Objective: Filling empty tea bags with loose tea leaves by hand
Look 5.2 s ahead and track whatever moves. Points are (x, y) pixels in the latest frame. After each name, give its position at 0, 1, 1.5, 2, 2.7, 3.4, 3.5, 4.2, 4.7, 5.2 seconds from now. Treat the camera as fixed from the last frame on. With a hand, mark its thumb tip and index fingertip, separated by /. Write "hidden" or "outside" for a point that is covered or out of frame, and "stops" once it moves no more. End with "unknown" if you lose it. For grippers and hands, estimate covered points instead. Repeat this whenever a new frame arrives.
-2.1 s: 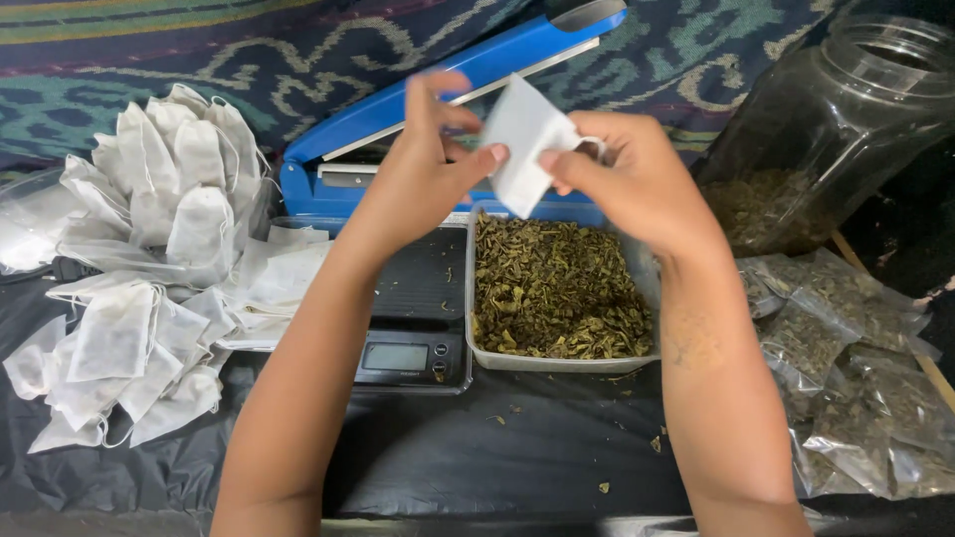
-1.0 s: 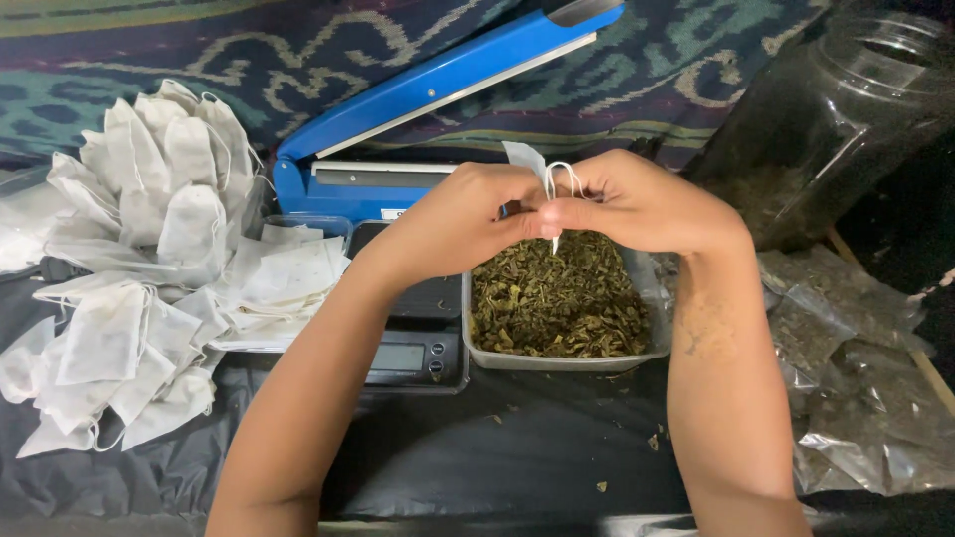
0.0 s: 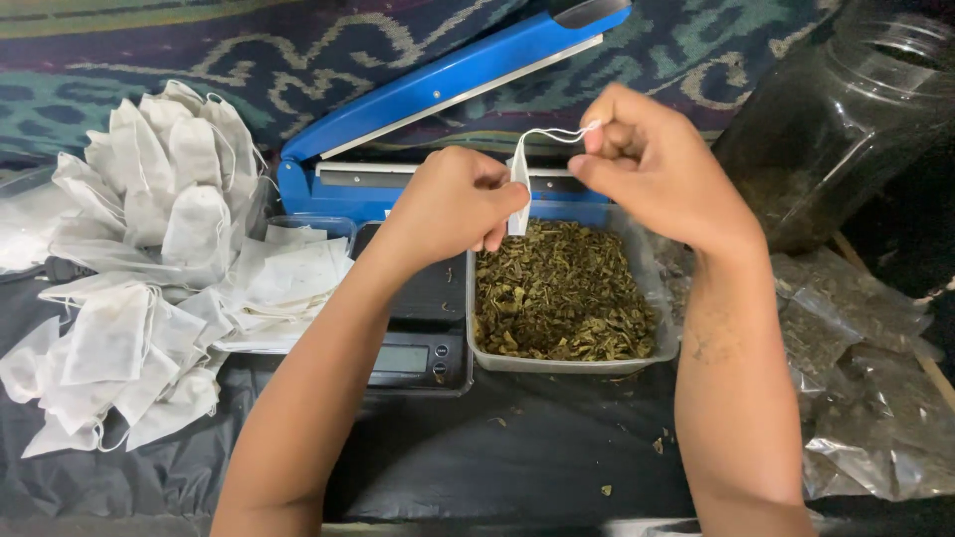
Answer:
white drawstring tea bag: (518, 191) (518, 213) (541, 264) (553, 229) (536, 191) (529, 201) stops
left hand: (513, 195)/(494, 237) (516, 192)/(467, 212) (535, 227)/(482, 235) (578, 298)/(591, 149) (551, 212)/(546, 185) (533, 220)/(529, 190) (536, 223)/(532, 191) (540, 229)/(533, 195) (538, 224)/(533, 193) (539, 221)/(530, 189)
right hand: (574, 161)/(595, 157) (533, 251)/(532, 235) (556, 276)/(618, 269) (571, 245)/(550, 263) (602, 183)/(597, 182) (566, 312)/(559, 272) (566, 317)/(554, 281) (549, 276)/(543, 269) (549, 272)/(558, 274) (546, 285)/(537, 267)

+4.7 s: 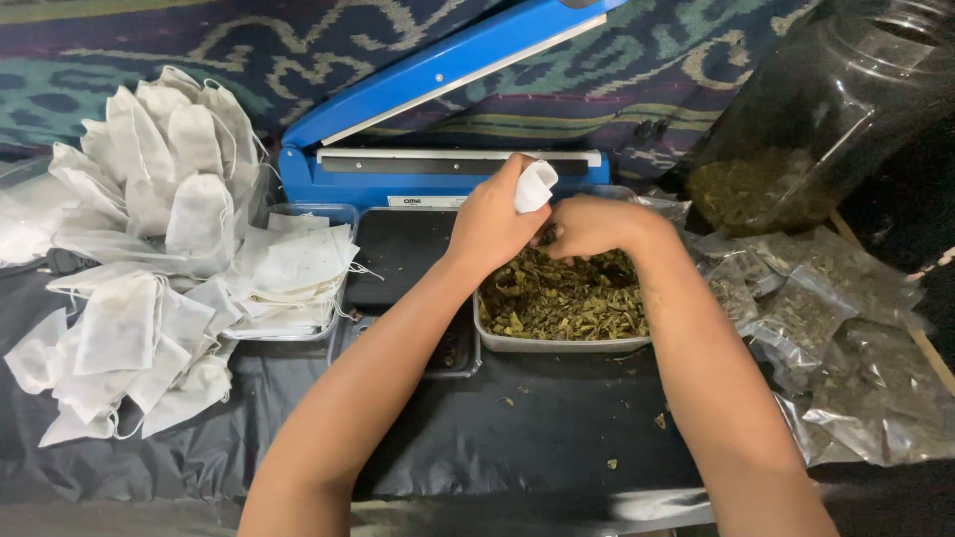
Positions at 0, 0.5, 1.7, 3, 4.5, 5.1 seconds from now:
white drawstring tea bag: (534, 186) (534, 184) (519, 187) (524, 198) (529, 205) (527, 207)
left hand: (542, 206)/(536, 175) (542, 203)/(532, 171) (516, 202)/(519, 174) (521, 216)/(525, 183) (535, 226)/(529, 193) (538, 227)/(526, 199)
right hand: (551, 254)/(559, 256) (549, 266)/(539, 249) (554, 232)/(543, 221) (549, 197)/(539, 190) (555, 194)/(546, 192) (553, 193)/(535, 181)

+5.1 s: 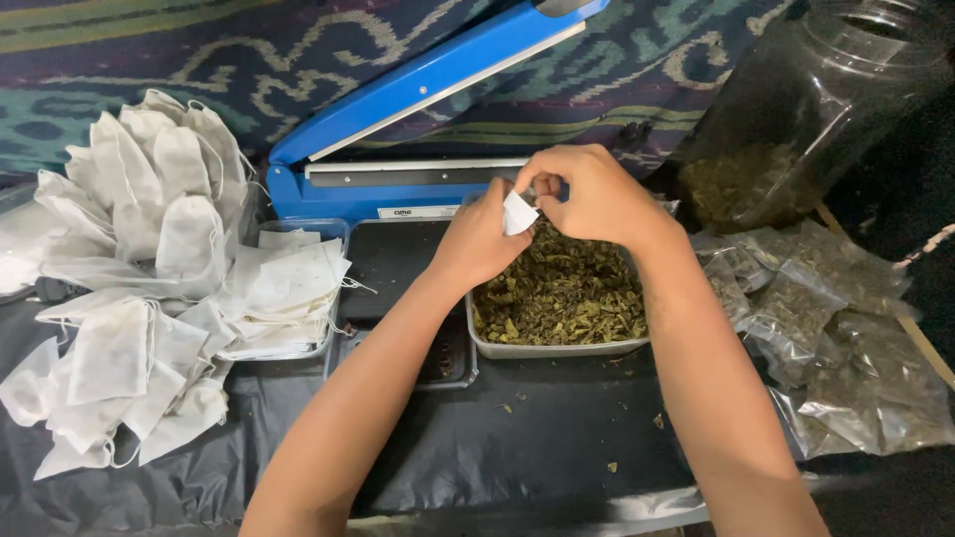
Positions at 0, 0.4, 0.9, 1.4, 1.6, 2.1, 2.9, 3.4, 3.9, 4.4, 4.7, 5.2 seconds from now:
white drawstring tea bag: (518, 213) (503, 188) (504, 190) (514, 201) (522, 212) (523, 219) (523, 219) (520, 214) (518, 203) (510, 194) (523, 192) (511, 177)
left hand: (530, 233)/(516, 205) (520, 202)/(507, 182) (520, 206)/(508, 191) (536, 222)/(521, 195) (538, 236)/(526, 204) (543, 239)/(527, 208) (544, 239)/(528, 207) (544, 233)/(526, 204) (543, 221)/(522, 190) (541, 213)/(516, 174) (555, 229)/(522, 143) (535, 197)/(525, 158)
right hand: (542, 200)/(524, 189) (557, 200)/(549, 212) (534, 290)/(523, 275) (562, 228)/(551, 215) (573, 192)/(559, 176) (557, 206)/(538, 184) (553, 200)/(549, 187) (543, 212)/(535, 219) (543, 180)/(552, 197) (524, 218)/(527, 217) (535, 180)/(529, 169) (540, 157)/(540, 159)

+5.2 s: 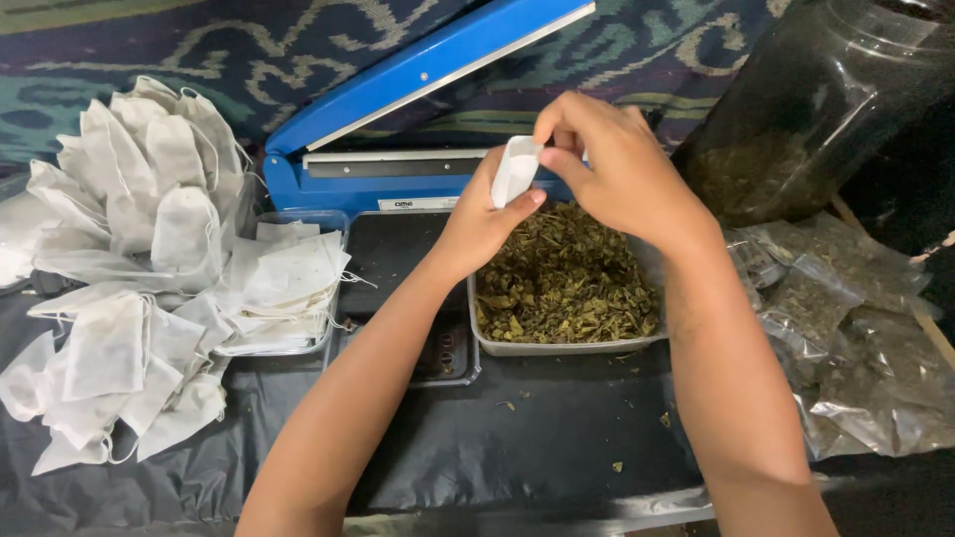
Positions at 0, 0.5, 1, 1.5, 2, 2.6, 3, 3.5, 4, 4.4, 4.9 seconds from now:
white drawstring tea bag: (515, 170) (500, 172) (523, 189) (532, 206) (540, 217) (534, 207) (522, 192) (527, 197) (516, 185) (505, 206) (518, 191)
left hand: (540, 190)/(530, 149) (536, 185)/(511, 166) (548, 204)/(529, 180) (536, 232)/(527, 192) (537, 237)/(534, 200) (547, 229)/(535, 189) (546, 203)/(519, 158) (548, 212)/(534, 158) (547, 193)/(532, 152) (541, 198)/(536, 142) (550, 227)/(559, 188)
right hand: (546, 149)/(546, 151) (525, 315)/(513, 289) (564, 239)/(553, 226) (601, 206)/(598, 184) (582, 205)/(607, 226) (560, 186)/(566, 189) (539, 165)/(554, 175) (541, 182)/(544, 180) (544, 173)/(539, 168) (511, 211)/(525, 221) (520, 180)/(538, 171)

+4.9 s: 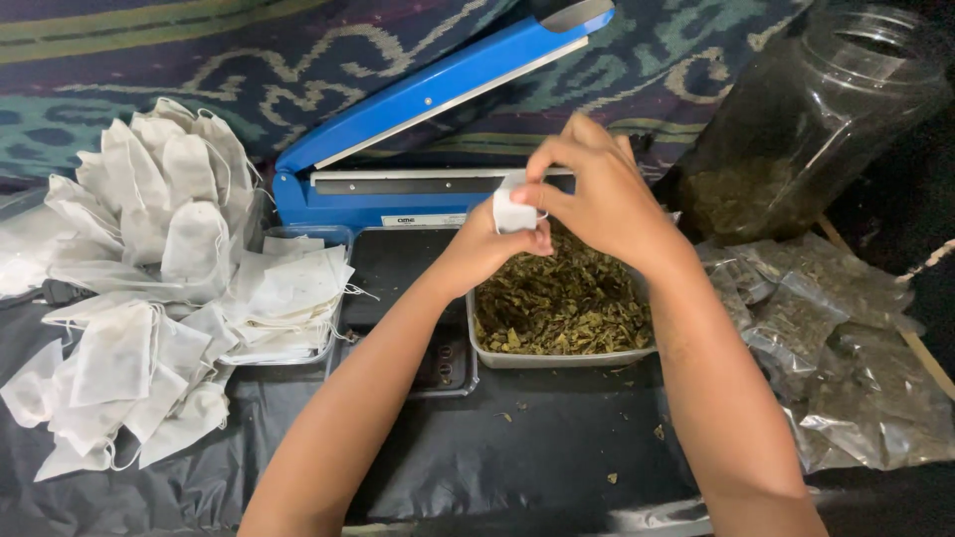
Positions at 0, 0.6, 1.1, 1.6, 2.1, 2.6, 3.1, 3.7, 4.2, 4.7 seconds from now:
white drawstring tea bag: (515, 207) (484, 182) (490, 185) (492, 184) (519, 207) (527, 218) (526, 217) (513, 221) (510, 207) (510, 212)
left hand: (545, 242)/(554, 205) (504, 201)/(504, 182) (507, 201)/(508, 183) (508, 205)/(499, 178) (546, 224)/(531, 189) (552, 239)/(537, 209) (551, 233)/(537, 202) (540, 229)/(529, 202) (543, 219)/(527, 190) (544, 223)/(533, 197)
right hand: (516, 197)/(534, 189) (515, 330)/(518, 314) (505, 346)/(497, 301) (509, 306)/(509, 290) (570, 201)/(575, 173) (557, 209)/(539, 184) (546, 193)/(533, 199) (528, 211)/(524, 213) (551, 205)/(551, 194) (542, 212)/(543, 210)

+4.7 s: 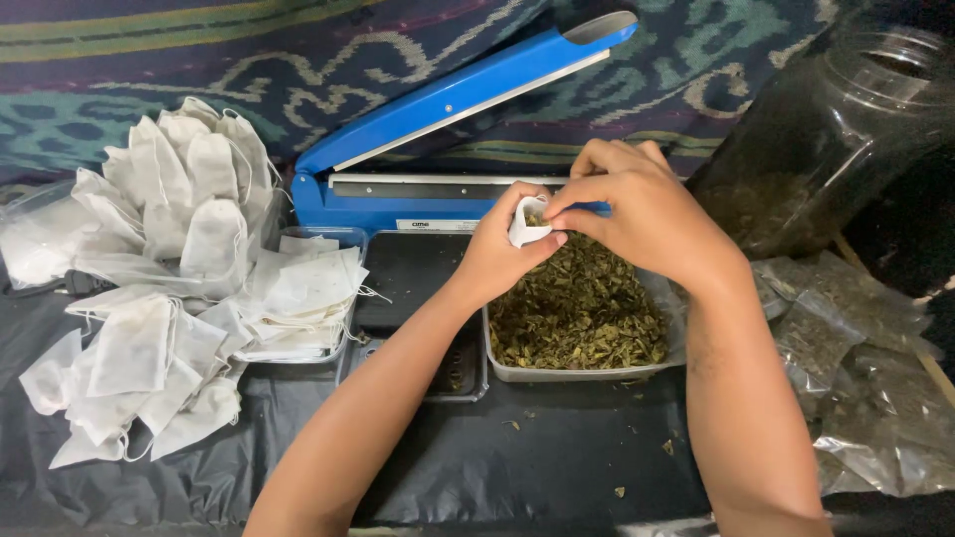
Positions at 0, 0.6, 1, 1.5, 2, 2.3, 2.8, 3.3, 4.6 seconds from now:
white drawstring tea bag: (528, 222) (529, 224) (532, 224) (562, 263) (551, 263) (548, 253) (545, 266) (557, 238) (417, 282)
left hand: (561, 234)/(551, 208) (568, 241)/(553, 207) (571, 241)/(553, 186) (562, 229)/(572, 194) (563, 226)/(563, 230) (558, 218)/(560, 218) (565, 216)/(570, 221) (569, 225)/(546, 229) (439, 289)/(431, 268)
right hand: (561, 224)/(561, 222) (544, 223)/(557, 222) (556, 225)/(569, 221) (570, 235)/(589, 227) (579, 258)/(584, 238) (564, 237)/(565, 226) (555, 254)/(561, 248) (568, 239)/(576, 232) (567, 217)/(563, 111)

